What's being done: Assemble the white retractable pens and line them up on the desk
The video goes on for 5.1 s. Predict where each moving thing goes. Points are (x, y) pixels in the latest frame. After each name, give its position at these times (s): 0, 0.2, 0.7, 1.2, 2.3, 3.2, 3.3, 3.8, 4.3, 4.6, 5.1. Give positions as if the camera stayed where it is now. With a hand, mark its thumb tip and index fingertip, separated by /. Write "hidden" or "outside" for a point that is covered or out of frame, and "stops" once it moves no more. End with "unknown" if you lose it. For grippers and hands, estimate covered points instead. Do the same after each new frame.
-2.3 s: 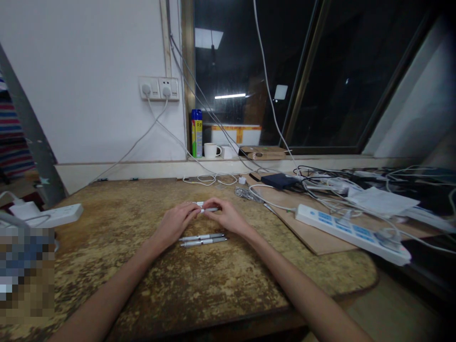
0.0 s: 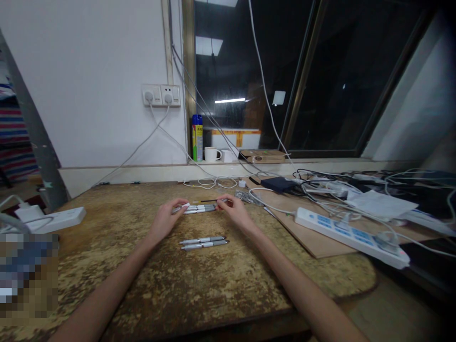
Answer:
white retractable pen: (181, 208) (181, 208) (182, 209) (181, 210) (181, 209) (181, 206) (181, 206) (182, 206) (190, 211) stops
left hand: (188, 207)/(190, 205) (189, 207)/(190, 205) (190, 208)/(193, 207) (188, 209)/(191, 206) (187, 209)/(190, 205) (188, 206)/(191, 204) (188, 206)/(190, 203) (187, 206)/(191, 203) (196, 212)/(200, 208) (195, 211)/(197, 207) (193, 210)/(195, 206)
right hand: (217, 201)/(216, 202) (218, 200)/(217, 202) (221, 196)/(218, 208) (219, 198)/(218, 207) (220, 198)/(217, 204) (221, 197)/(219, 204) (220, 199)/(218, 202) (219, 204)/(216, 203) (210, 208)/(208, 210) (213, 204)/(209, 209) (218, 202)/(216, 199)

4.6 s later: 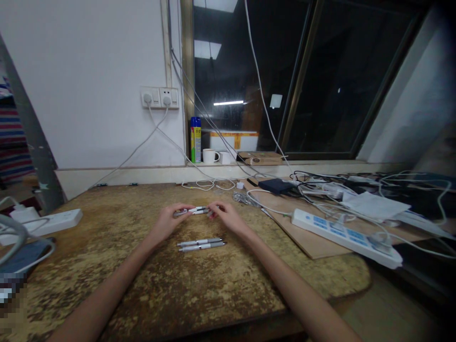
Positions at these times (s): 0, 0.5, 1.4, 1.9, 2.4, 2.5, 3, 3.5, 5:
white retractable pen: (188, 212) (186, 211) (196, 214) (195, 213) (196, 214) (196, 213) (196, 213) (197, 214) (219, 205)
right hand: (211, 206)/(207, 210) (216, 204)/(214, 200) (207, 207)/(203, 210) (207, 211)/(203, 209) (208, 210)/(203, 211) (207, 211)/(202, 210) (208, 207)/(203, 211) (208, 209)/(203, 210) (228, 185)/(230, 195)

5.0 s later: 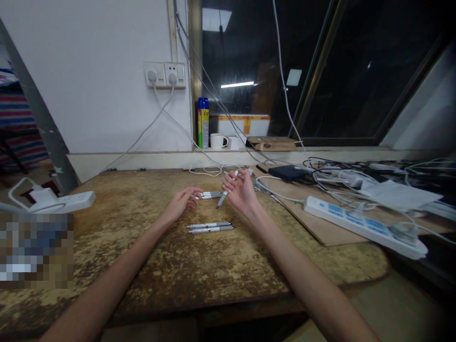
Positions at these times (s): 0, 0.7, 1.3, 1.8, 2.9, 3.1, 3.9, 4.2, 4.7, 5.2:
white retractable pen: (227, 189) (232, 187) (233, 186) (233, 186) (231, 183) (218, 184) (205, 216) (208, 220) stops
left hand: (197, 188)/(204, 193) (196, 188)/(203, 192) (196, 188)/(203, 193) (197, 192)/(203, 195) (198, 198)/(204, 198) (200, 194)/(205, 190) (196, 219)/(193, 222) (194, 224)/(192, 224) (190, 198)/(189, 196) (188, 205)/(189, 203)
right hand: (237, 168)/(239, 179) (246, 165)/(243, 174) (245, 165)/(242, 172) (245, 165)/(240, 171) (235, 170)/(235, 173) (216, 182)/(215, 180) (216, 213)/(218, 217) (216, 221)/(217, 222) (225, 196)/(223, 199) (222, 201)/(219, 198)

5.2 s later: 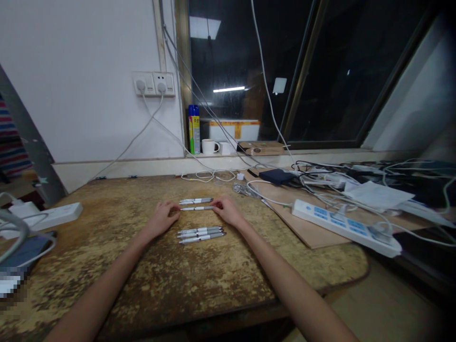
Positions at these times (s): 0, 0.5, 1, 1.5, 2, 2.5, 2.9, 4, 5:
white retractable pen: (196, 209) (194, 209) (193, 211) (193, 212) (195, 212) (194, 210) (193, 210) (190, 209) (183, 204)
left hand: (180, 214)/(181, 211) (192, 213)/(195, 211) (193, 213)/(196, 211) (194, 213)/(196, 213) (195, 214)/(199, 212) (195, 213)/(196, 214) (193, 212)/(196, 210) (191, 212)/(201, 207) (186, 210)/(196, 206)
right hand: (214, 208)/(211, 205) (205, 207)/(202, 207) (201, 211)/(197, 216) (198, 214)/(199, 212) (199, 210)/(199, 215) (200, 210)/(198, 212) (200, 210)/(198, 212) (208, 204)/(205, 203) (214, 200)/(213, 202)

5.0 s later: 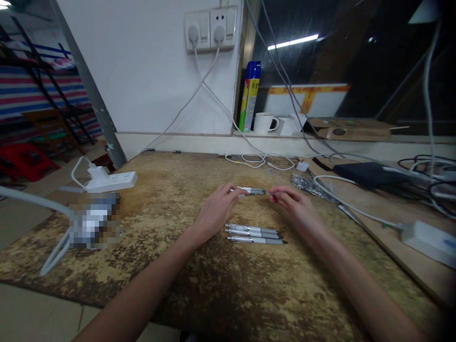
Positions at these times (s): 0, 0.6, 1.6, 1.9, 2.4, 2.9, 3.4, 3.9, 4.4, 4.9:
white retractable pen: (239, 194) (241, 195) (239, 195) (231, 189) (230, 187) (232, 187) stops
thin pen ink refill: hidden hidden (255, 194) (257, 188) (264, 186) (266, 188) (260, 185) (260, 189) stops
left hand: (238, 199)/(249, 195) (238, 201)/(250, 196) (239, 199)/(249, 193) (233, 193)/(237, 189) (231, 190)/(234, 187) (231, 189)/(235, 187) (231, 188)/(236, 187) (230, 189)/(236, 187) (231, 187)/(238, 185) (234, 189)/(241, 187)
right hand: (275, 192)/(270, 193) (265, 196)/(262, 204) (266, 197)/(263, 197) (274, 192)/(271, 190) (282, 184)/(274, 195) (287, 181)/(277, 200) (276, 187)/(271, 193) (275, 191)/(271, 189) (282, 183)/(275, 197) (280, 183)/(273, 196)

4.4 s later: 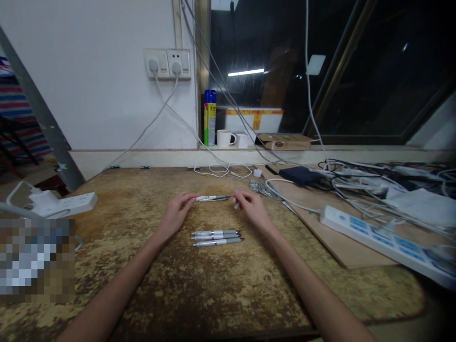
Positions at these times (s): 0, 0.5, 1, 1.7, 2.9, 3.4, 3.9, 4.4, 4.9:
white retractable pen: (197, 199) (198, 200) (201, 204) (196, 203) (205, 207) (205, 206) (206, 210) (205, 210) (213, 214)
left hand: (195, 200)/(202, 197) (197, 200)/(204, 198) (204, 205)/(209, 201) (201, 204)/(205, 200) (207, 208)/(208, 203) (208, 209)/(207, 201) (209, 213)/(209, 204) (206, 203)/(203, 198) (209, 206)/(215, 206)
right hand: (235, 191)/(233, 203) (235, 191)/(232, 203) (224, 199)/(222, 203) (229, 197)/(225, 197) (220, 202)/(216, 202) (219, 203)/(215, 203) (219, 204)/(213, 204) (211, 215)/(206, 215) (221, 196)/(218, 202)

